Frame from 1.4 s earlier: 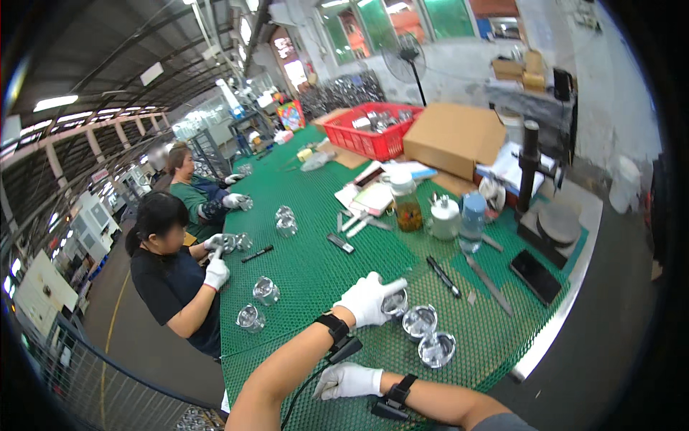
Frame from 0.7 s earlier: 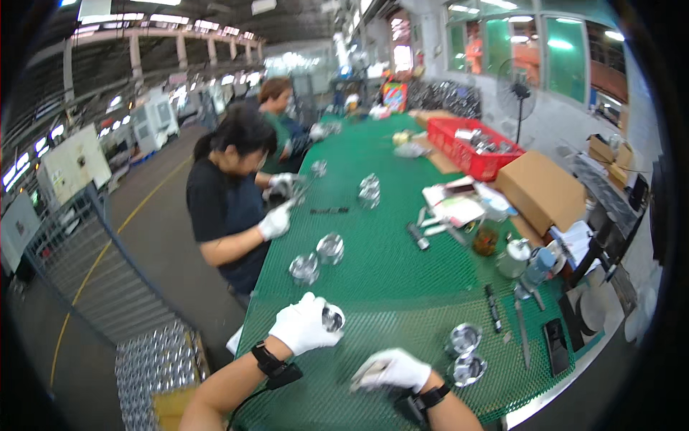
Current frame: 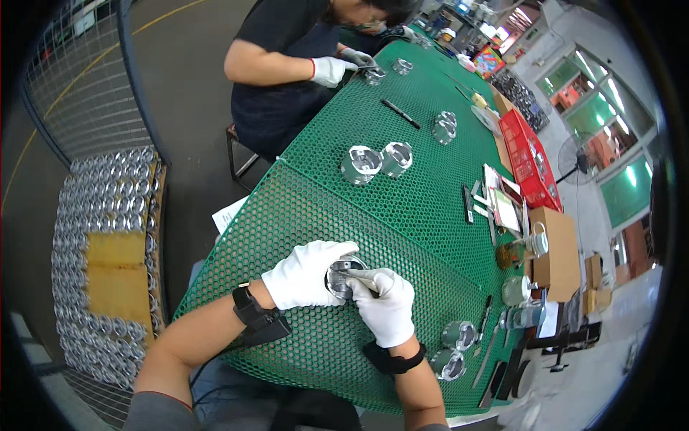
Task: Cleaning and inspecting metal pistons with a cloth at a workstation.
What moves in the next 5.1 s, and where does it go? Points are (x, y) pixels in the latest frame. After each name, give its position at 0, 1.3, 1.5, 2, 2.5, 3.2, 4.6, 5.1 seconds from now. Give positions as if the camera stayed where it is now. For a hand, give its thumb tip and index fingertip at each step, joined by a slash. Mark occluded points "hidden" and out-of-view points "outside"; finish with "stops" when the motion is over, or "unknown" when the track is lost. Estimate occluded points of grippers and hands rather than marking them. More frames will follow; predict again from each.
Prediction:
small cloth-wrapped scraper tool: (363, 278) (365, 281) (363, 285) (357, 285) (361, 284) (406, 314) (400, 333) (367, 307)
shiny metal piston: (344, 278) (345, 284) (350, 285) (349, 283) (351, 284) (351, 280) (421, 181) (421, 181)
shiny metal piston: (460, 335) (460, 335) (460, 335) (460, 335) (460, 335) (460, 335) (373, 303) (361, 299)
left hand: (343, 296)/(354, 247) (343, 304)/(355, 259) (345, 307)/(358, 264) (340, 305)/(353, 260) (343, 305)/(355, 261) (330, 304)/(339, 277) (347, 312)/(388, 292) (346, 322)/(369, 282)
right hand: (351, 282)/(356, 277) (352, 285)/(351, 277) (355, 291)/(355, 281) (345, 294)/(354, 285) (349, 291)/(359, 288) (397, 316)/(406, 310) (393, 336)/(398, 321) (360, 309)/(362, 302)

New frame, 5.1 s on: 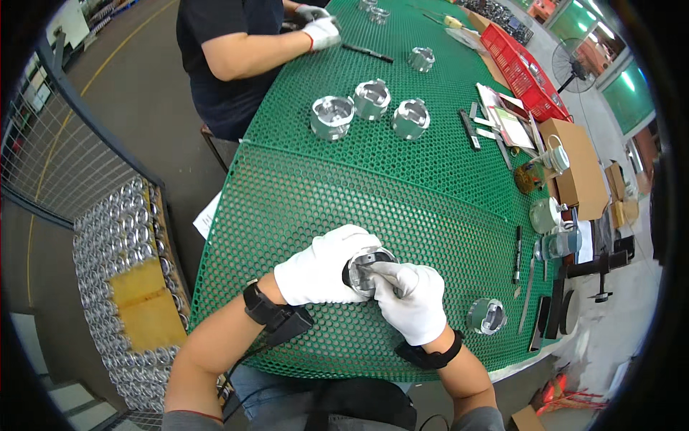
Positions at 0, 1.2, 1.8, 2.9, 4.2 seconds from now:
right hand: (376, 280)/(375, 272) (374, 286)/(374, 276) (383, 285)/(383, 276) (373, 289)/(390, 280) (376, 281)/(393, 277)

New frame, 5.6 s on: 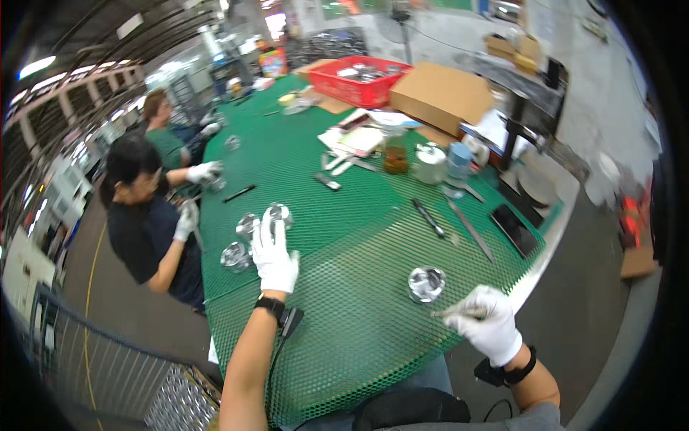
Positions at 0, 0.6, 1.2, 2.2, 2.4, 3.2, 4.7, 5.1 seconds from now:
small cloth-wrapped scraper tool: (456, 312) (443, 299) (316, 294) (303, 310) (307, 312) (311, 306) (312, 312) (314, 316)
shiny metal piston: (426, 284) (389, 296) (289, 312) (286, 315) stops
left hand: (295, 252)/(277, 219) (396, 307)/(392, 284) (316, 328)/(283, 296) (315, 325)/(288, 301) (318, 325)/(288, 302) (314, 323)/(287, 300) (311, 333)/(290, 301) (312, 333)/(292, 302)
right hand: (446, 322)/(454, 317) (430, 308)/(430, 296) (313, 305)/(314, 300) (305, 317)/(301, 315) (306, 319)/(302, 317) (313, 312)/(305, 309) (311, 322)/(311, 311) (315, 326)/(314, 312)

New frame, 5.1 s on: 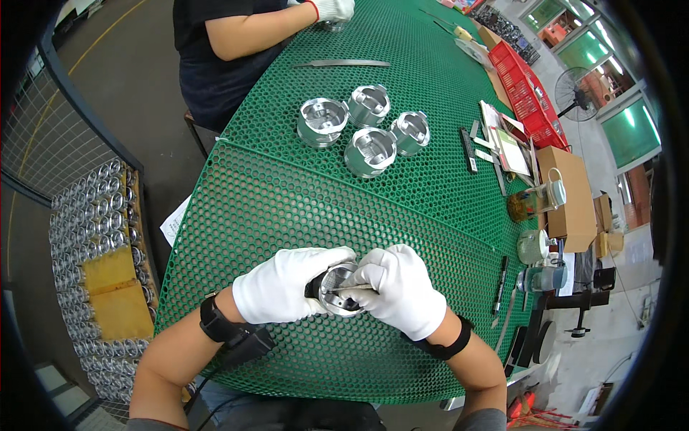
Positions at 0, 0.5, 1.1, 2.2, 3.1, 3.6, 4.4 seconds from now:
small cloth-wrapped scraper tool: (356, 288) (358, 286) (359, 283) (383, 287) (431, 327) (426, 327) (469, 317)
shiny metal piston: (342, 289) (343, 289) (342, 289) (345, 290) (289, 181) (317, 83) (333, 83)
left hand: (341, 311)/(350, 255) (340, 309)/(349, 255) (341, 310)/(349, 255) (336, 310)/(347, 255) (282, 202)/(265, 185) (312, 122)/(312, 68) (145, 350)/(141, 347)
right hand: (346, 298)/(361, 285) (345, 293)/(363, 284) (350, 292)/(359, 283) (366, 291)/(380, 286) (432, 330)/(428, 326) (427, 330)/(422, 324) (473, 319)/(467, 299)

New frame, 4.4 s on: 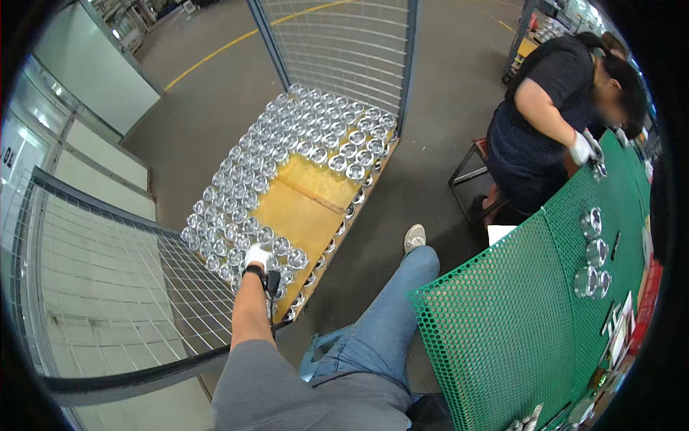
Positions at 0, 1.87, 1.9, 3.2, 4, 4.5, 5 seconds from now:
small cloth-wrapped scraper tool: (532, 417) (519, 418) (519, 416) (513, 421) (524, 367) stops
shiny metal piston: hidden (449, 249) (481, 269) (554, 366) (534, 360) stops
shiny metal piston: hidden (457, 205) (484, 220) (569, 344) stops
shiny metal piston: hidden (475, 242) (500, 264) (565, 371) stops
shiny metal piston: hidden (433, 276) (459, 294) (548, 385) stops
left hand: (272, 254)/(269, 248) (418, 256)/(437, 235) (448, 273)/(470, 252) (526, 362)/(556, 341) (497, 371)/(538, 339) (500, 371)/(540, 343) (504, 370)/(538, 344)
right hand: (536, 418)/(539, 405) (520, 427)/(519, 413) (519, 425)/(518, 412) (514, 424)/(513, 417) (518, 365)/(526, 363) stops

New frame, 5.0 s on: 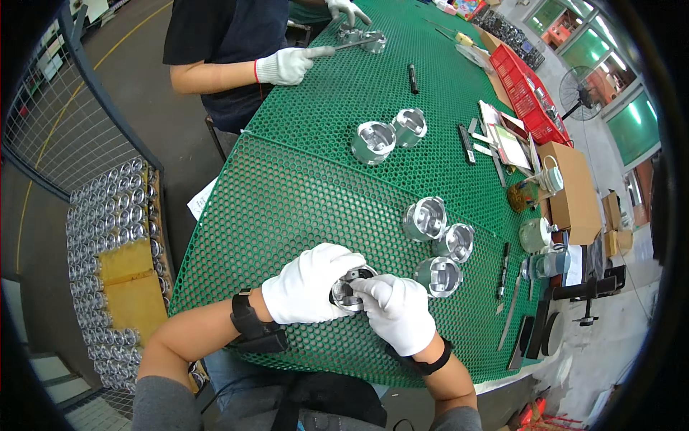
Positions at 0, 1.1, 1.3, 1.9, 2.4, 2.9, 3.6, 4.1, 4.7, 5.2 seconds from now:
small cloth-wrapped scraper tool: (363, 290) (368, 291) (366, 292) (363, 286) (373, 306) (348, 300) (394, 300) (372, 299) stops
shiny metal piston: (372, 142) (372, 142) (372, 142) (372, 142) (372, 142) (371, 137) (361, 290) (360, 293) stops
shiny metal piston: (353, 289) (353, 289) (354, 291) (353, 288) (303, 144) (334, 111) stops
left hand: (352, 309)/(362, 259) (349, 310)/(364, 258) (347, 312)/(363, 260) (349, 310)/(361, 259) (306, 169)/(297, 133) (367, 161)/(354, 117) (351, 315)/(377, 262) (360, 316)/(375, 260) stops
right hand: (362, 294)/(358, 288) (355, 297)/(367, 286) (359, 301)/(368, 288) (360, 287)/(372, 282) (358, 314)/(359, 306) (338, 310)/(334, 298) (382, 303)/(385, 296) (363, 297)/(364, 292) (368, 305)/(359, 299) (368, 303)/(371, 293)

